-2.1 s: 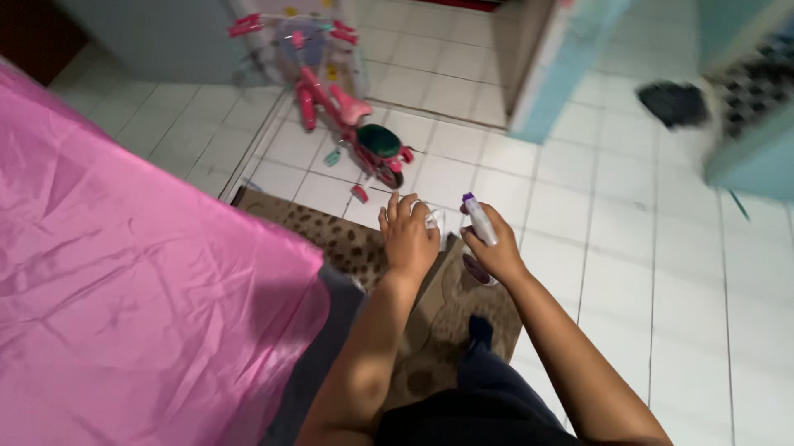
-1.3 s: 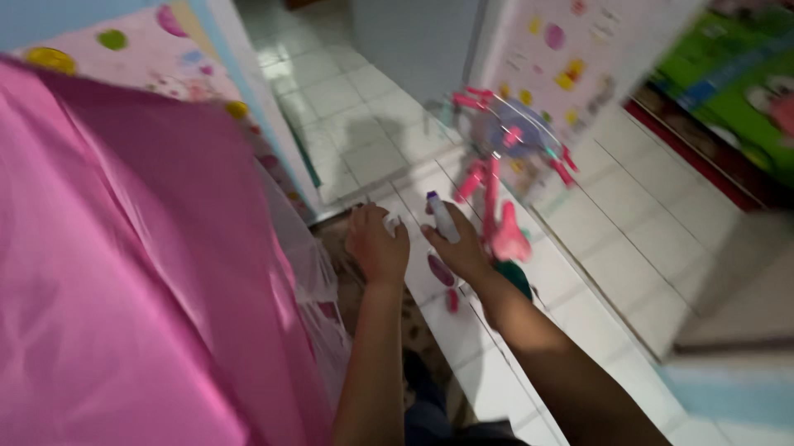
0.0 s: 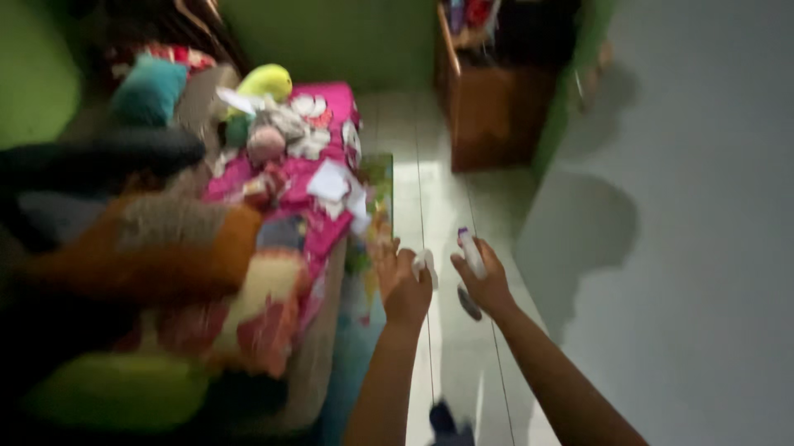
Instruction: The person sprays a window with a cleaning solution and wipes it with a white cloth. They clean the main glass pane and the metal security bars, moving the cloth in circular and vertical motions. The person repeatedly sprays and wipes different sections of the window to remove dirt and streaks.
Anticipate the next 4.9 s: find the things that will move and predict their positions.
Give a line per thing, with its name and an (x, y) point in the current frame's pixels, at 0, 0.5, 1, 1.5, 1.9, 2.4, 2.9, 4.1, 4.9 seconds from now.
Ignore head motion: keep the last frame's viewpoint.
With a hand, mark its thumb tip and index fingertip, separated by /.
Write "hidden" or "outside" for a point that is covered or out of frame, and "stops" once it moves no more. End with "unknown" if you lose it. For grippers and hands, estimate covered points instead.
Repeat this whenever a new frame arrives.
clear spray bottle with purple nozzle: (471, 275) (450, 97) (423, 4) outside outside outside outside outside outside
white cloth: (423, 264) (420, 100) (397, 23) outside outside outside outside outside outside
left hand: (425, 263)/(416, 256) (419, 102)/(413, 94) (396, 24)/(390, 18) outside outside outside outside outside outside
right hand: (453, 255)/(462, 239) (442, 102)/(443, 100) (416, 14)/(417, 12) outside outside outside outside outside outside

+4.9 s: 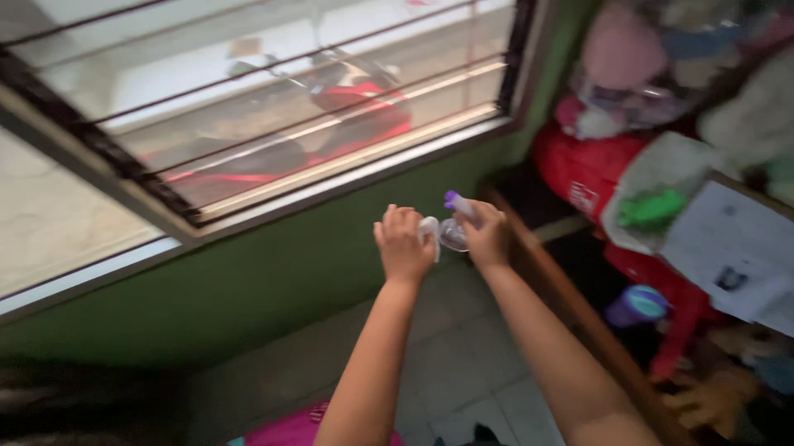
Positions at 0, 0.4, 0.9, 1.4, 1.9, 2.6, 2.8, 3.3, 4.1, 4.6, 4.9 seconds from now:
clear spray bottle with purple nozzle: (457, 223) (585, 243) (587, 253) (584, 252) hidden hidden hidden hidden hidden hidden hidden
white cloth: (429, 235) (537, 243) (531, 239) (450, 240) (256, 281) (110, 240) (75, 217) (3, 167) outside outside outside
left hand: (427, 233)/(418, 218) (532, 239)/(530, 225) (524, 241)/(524, 229) (440, 235)/(438, 223) (228, 277)/(211, 274) (100, 258)/(76, 257) (70, 233)/(49, 229) outside outside outside outside
right hand: (457, 214)/(464, 202) (585, 237)/(596, 227) (595, 247)/(604, 232) (444, 246)/(434, 221) (254, 264)/(261, 266) (94, 226)/(110, 223) (61, 205)/(75, 197) outside/(14, 166) outside outside outside

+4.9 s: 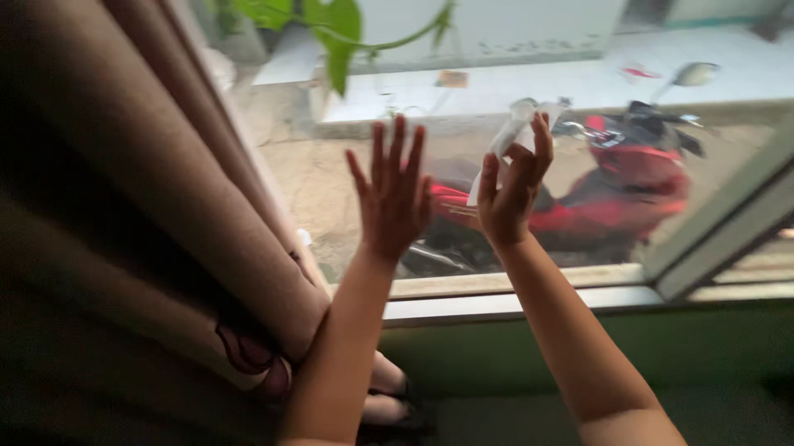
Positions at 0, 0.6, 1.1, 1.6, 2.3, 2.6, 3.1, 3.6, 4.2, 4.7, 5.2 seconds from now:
white cloth: (511, 146) (286, 116) (138, 56) (73, 4) (205, 2) (223, 107) (268, 135) (360, 47) outside outside (173, 100)
left hand: (425, 173)/(419, 126) (191, 162)/(136, 118) (91, 154)/(13, 109) (68, 113)/outside (115, 96)/(77, 31) (182, 68)/outside (136, 69)/outside (150, 90)/(117, 13) (172, 120)/(152, 49) (173, 123)/(150, 50) (86, 61)/outside
right hand: (493, 153)/(505, 148) (281, 161)/(265, 118) (152, 104)/(96, 46) (94, 55)/(68, 21) (188, 49)/outside (216, 147)/(186, 105) (247, 175)/(230, 128) (327, 77)/(326, 25) (337, 19)/outside (228, 8)/outside (179, 129)/(141, 96)

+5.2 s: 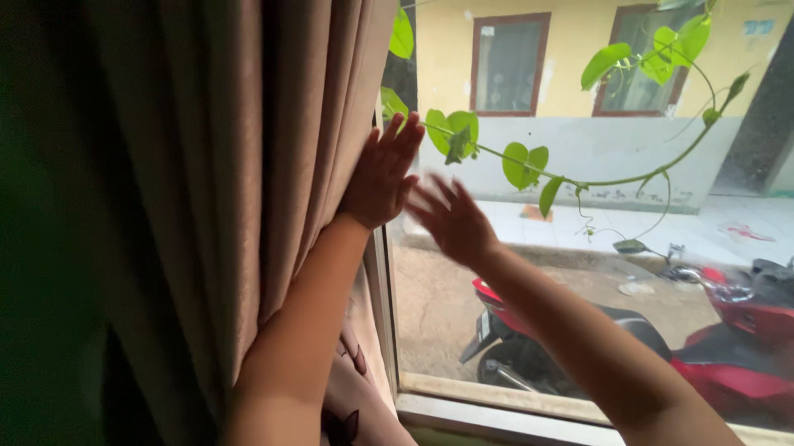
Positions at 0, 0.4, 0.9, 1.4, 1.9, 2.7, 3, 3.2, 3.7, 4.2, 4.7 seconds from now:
white cloth: (428, 202) (423, 94) outside outside outside outside outside outside outside outside outside
left hand: (417, 173)/(420, 127) (413, 63)/outside (408, 45)/outside (411, 58)/outside (409, 76)/(435, 13) outside outside outside outside outside outside
right hand: (424, 222)/(409, 197) (397, 128)/(386, 90) (434, 27)/outside outside outside outside outside (416, 14)/outside (391, 64)/(380, 14) outside outside

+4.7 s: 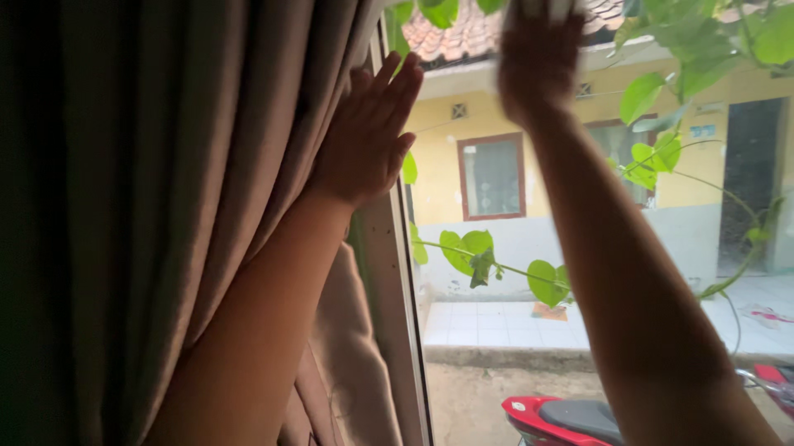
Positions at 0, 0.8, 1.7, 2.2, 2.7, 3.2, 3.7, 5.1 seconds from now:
white cloth: (543, 12) (461, 40) outside (702, 9) (632, 146) (757, 97) outside outside
left hand: (417, 133)/(418, 67) (417, 143)/(425, 77) (484, 173)/(505, 111) (591, 139)/(612, 64) (625, 134)/(642, 52) (767, 144)/outside outside outside
right hand: (516, 39)/outside (441, 103)/(431, 60) (650, 8)/outside (703, 61)/(704, 8) (648, 182)/(634, 146) (741, 157)/(744, 108) outside outside

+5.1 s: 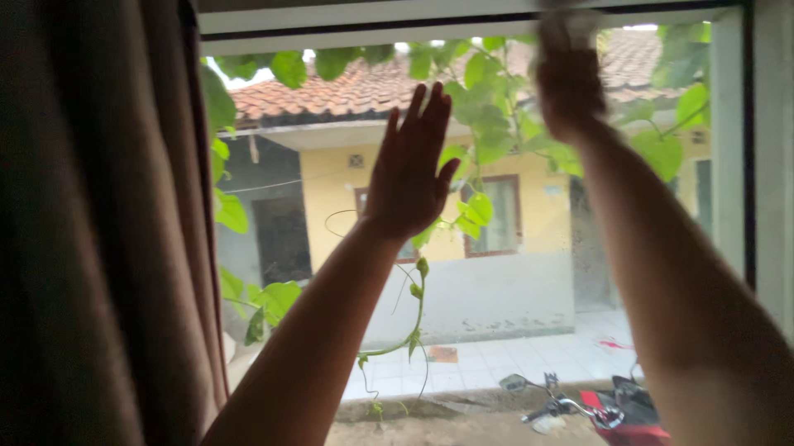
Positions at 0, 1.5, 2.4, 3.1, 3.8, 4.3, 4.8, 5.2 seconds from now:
white cloth: (568, 37) (649, 51) (715, 26) (517, 176) (496, 238) (503, 285) (564, 254) (373, 319)
left hand: (459, 158)/(447, 91) (535, 153)/(531, 84) (599, 147)/(598, 78) (513, 216)/(494, 158) (485, 281)/(463, 224) (428, 310)/(396, 253) (399, 326)/(365, 276) (346, 359)/(310, 308)
right hand: (540, 68)/(536, 21) (609, 76)/(626, 26) (669, 62)/(694, 12) (522, 228)/(511, 185) (494, 283)/(487, 242) (495, 324)/(488, 288) (526, 276)/(545, 240) (377, 364)/(358, 329)

